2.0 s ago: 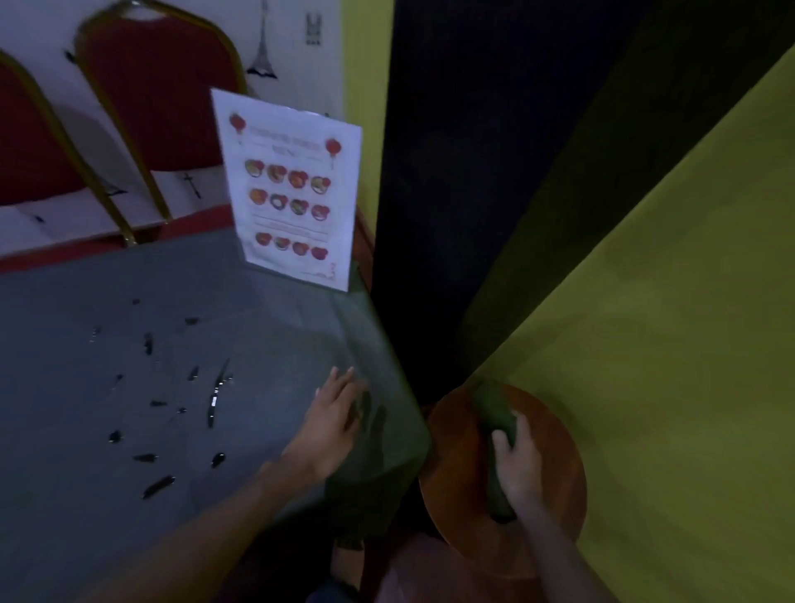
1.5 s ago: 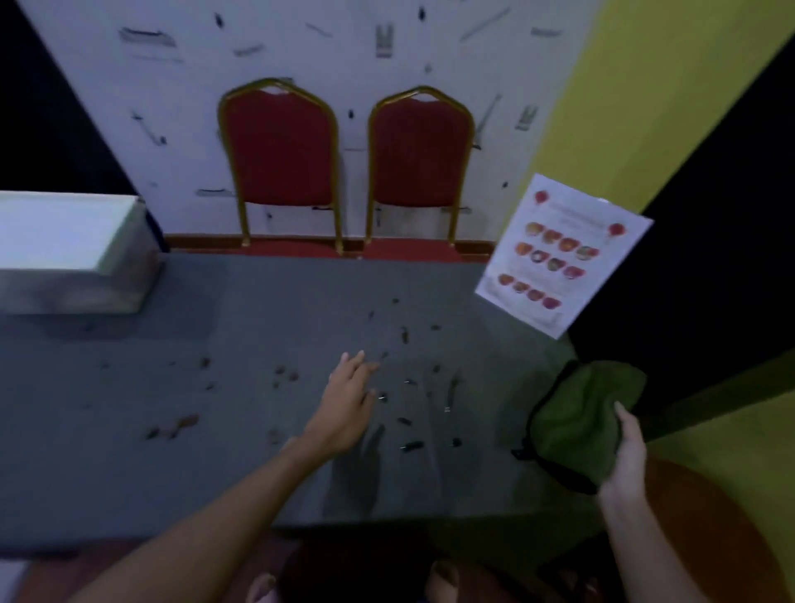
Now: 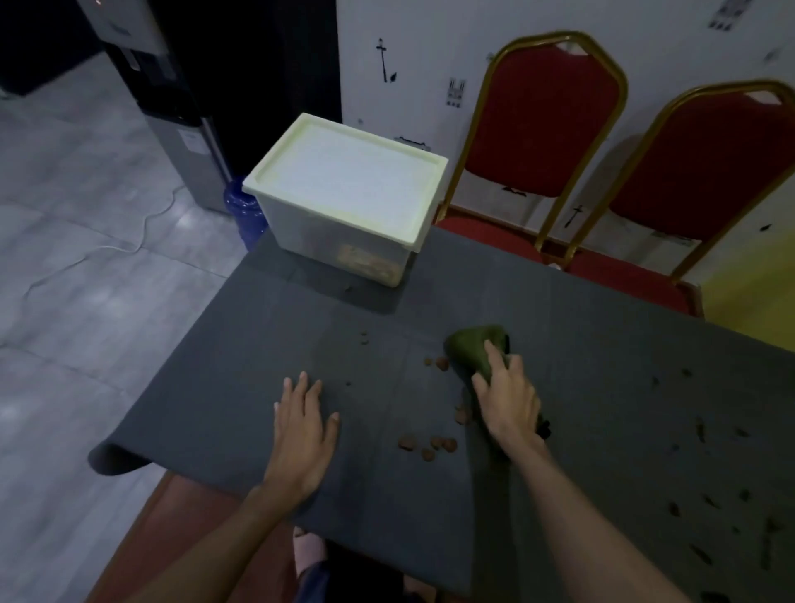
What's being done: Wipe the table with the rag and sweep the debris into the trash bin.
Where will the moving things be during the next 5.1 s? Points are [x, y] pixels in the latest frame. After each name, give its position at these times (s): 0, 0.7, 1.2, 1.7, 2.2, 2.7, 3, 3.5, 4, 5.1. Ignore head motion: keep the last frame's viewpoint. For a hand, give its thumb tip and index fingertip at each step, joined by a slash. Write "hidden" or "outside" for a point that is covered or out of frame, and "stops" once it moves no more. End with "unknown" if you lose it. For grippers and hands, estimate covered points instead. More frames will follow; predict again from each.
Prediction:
green rag: [489, 364] [360, 296] [406, 360] [517, 452] [403, 357] [378, 367] [396, 405] [307, 346] [334, 338] [358, 364]
black-lined trash bin: hidden [167, 366] [167, 366] [167, 366] [167, 366] [167, 366] [167, 366] [167, 366] [167, 366] [121, 379]
brown food crumbs: [437, 416] [437, 416] [402, 421] [418, 423] [352, 387] [348, 394] [349, 387] [270, 346] [264, 351] [264, 351]
left hand: [334, 409]/[315, 376] [287, 384]/[284, 360] [292, 386]/[286, 360] [298, 391]/[293, 363] [278, 384]/[275, 356] [262, 388]/[262, 362] [255, 389]/[257, 362] [209, 377]/[206, 349] [197, 380]/[193, 354] [52, 374]/[54, 350]
right hand: [476, 374]/[492, 342] [340, 297]/[349, 267] [391, 363]/[391, 325] [498, 443]/[530, 429] [392, 343]/[419, 323] [364, 364]/[372, 328] [367, 395]/[402, 377] [274, 338]/[304, 313] [306, 325]/[338, 304] [134, 346]/[155, 328]

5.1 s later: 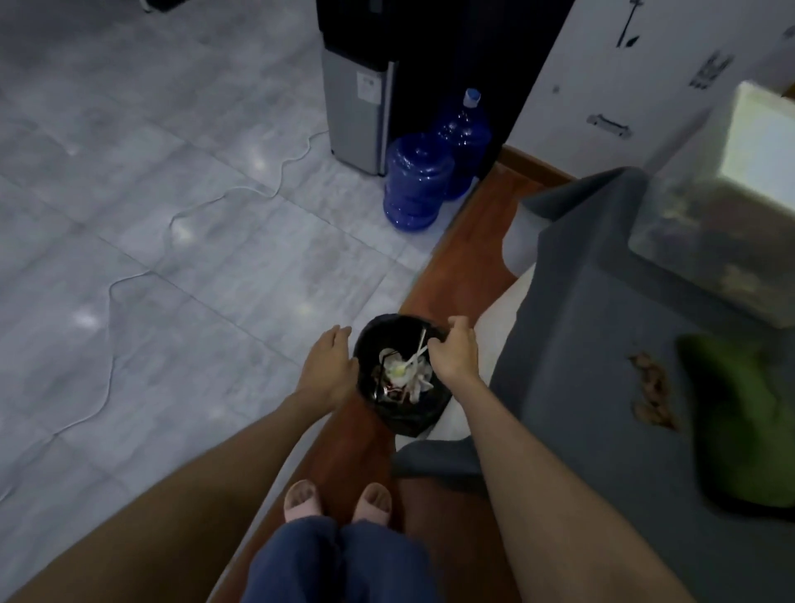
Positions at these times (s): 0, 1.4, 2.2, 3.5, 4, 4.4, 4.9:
green rag: [739, 420] [739, 420] [711, 400] [489, 301] [516, 291] [505, 288] [713, 352]
black-lined trash bin: [402, 370] [382, 315] [457, 301] [436, 306] stops
left hand: [355, 357]/[344, 327] [316, 321]/[312, 319] [379, 302]/[370, 302] [359, 308]/[346, 303] [356, 309]/[342, 304] stops
right hand: [437, 340]/[448, 321] [456, 307]/[450, 298] [712, 409]/[770, 387] [506, 303]/[500, 305] [503, 289]/[517, 287] [505, 297]/[528, 290] [690, 355]/[751, 362]

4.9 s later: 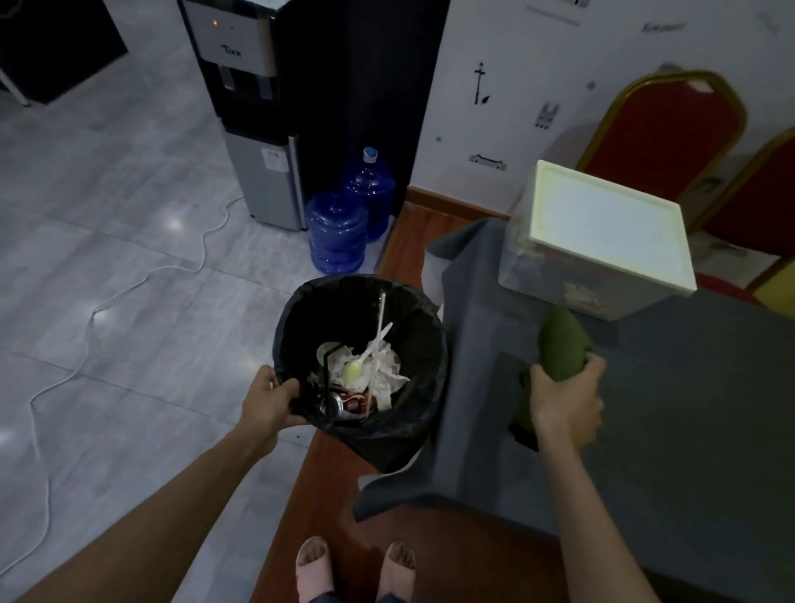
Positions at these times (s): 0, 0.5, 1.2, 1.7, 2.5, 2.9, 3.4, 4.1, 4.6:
green rag: [556, 363] [561, 414] hidden hidden [569, 418] [592, 425] outside outside outside
black-lined trash bin: [360, 367] [344, 378] [344, 414] [344, 414] [349, 411] [349, 411] hidden hidden hidden
left hand: [294, 391]/[284, 386] [280, 408]/[275, 398] [292, 408]/[296, 416] [295, 401]/[280, 407] [462, 396]/[453, 363] [528, 407]/[506, 381] [767, 400]/[748, 368] outside outside
right hand: [545, 368]/[582, 364] [412, 346]/[430, 330] [368, 388]/[386, 397] [367, 386]/[392, 378] [545, 396]/[598, 374] [595, 427]/[606, 381] outside outside outside

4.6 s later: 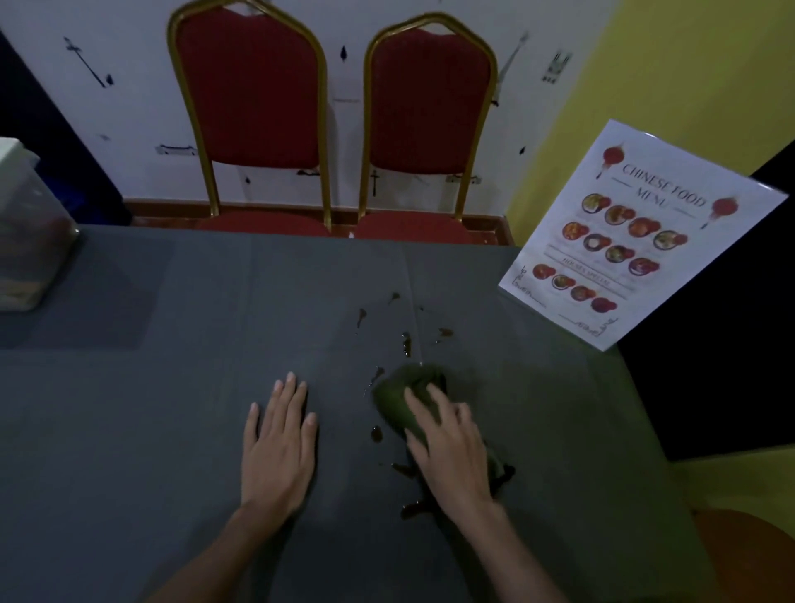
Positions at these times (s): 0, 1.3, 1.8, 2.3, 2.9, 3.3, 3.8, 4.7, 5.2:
green rag: [425, 416] [466, 353] [392, 391] [367, 465] [438, 563] [366, 569] [445, 577] [422, 324] [402, 461]
left hand: [307, 416]/[298, 382] [293, 396]/[282, 363] [281, 388]/[266, 358] [268, 391]/[259, 364] [259, 475]/[247, 431] [260, 486]/[244, 442] [263, 488]/[249, 443] [267, 439]/[260, 401] [250, 437]/[245, 401]
right hand: [407, 442]/[409, 395] [455, 360]/[459, 321] [396, 417]/[370, 390] [353, 503]/[333, 448] [423, 584]/[409, 526] outside/[329, 548] outside/[416, 548] [402, 323]/[417, 290] [395, 499]/[370, 451]

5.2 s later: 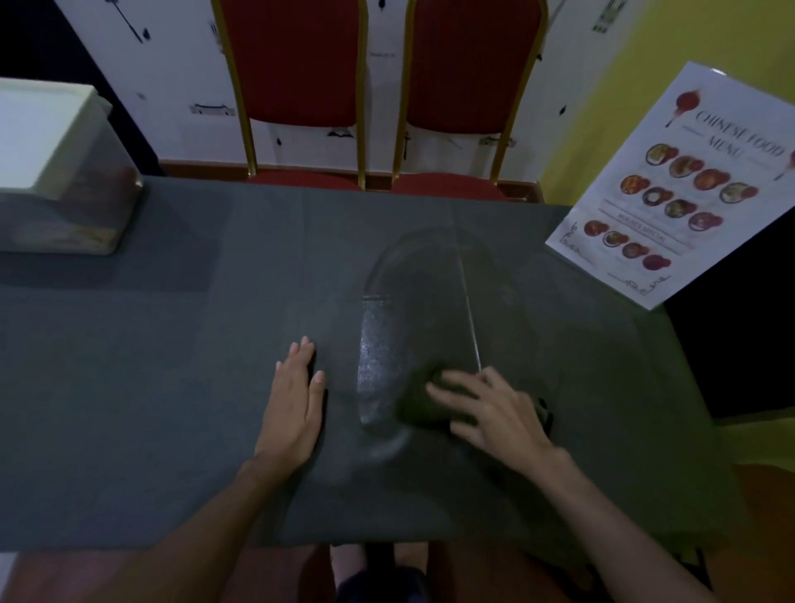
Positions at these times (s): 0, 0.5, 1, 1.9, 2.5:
green rag: [457, 400] [442, 504] [692, 487] outside outside
left hand: [318, 372]/[309, 341] [316, 426]/[323, 426] [695, 433]/[691, 426] outside/[781, 511] outside/[790, 538]
right hand: [450, 434]/[427, 390] [434, 520]/[428, 454] [673, 516]/[716, 443] outside outside

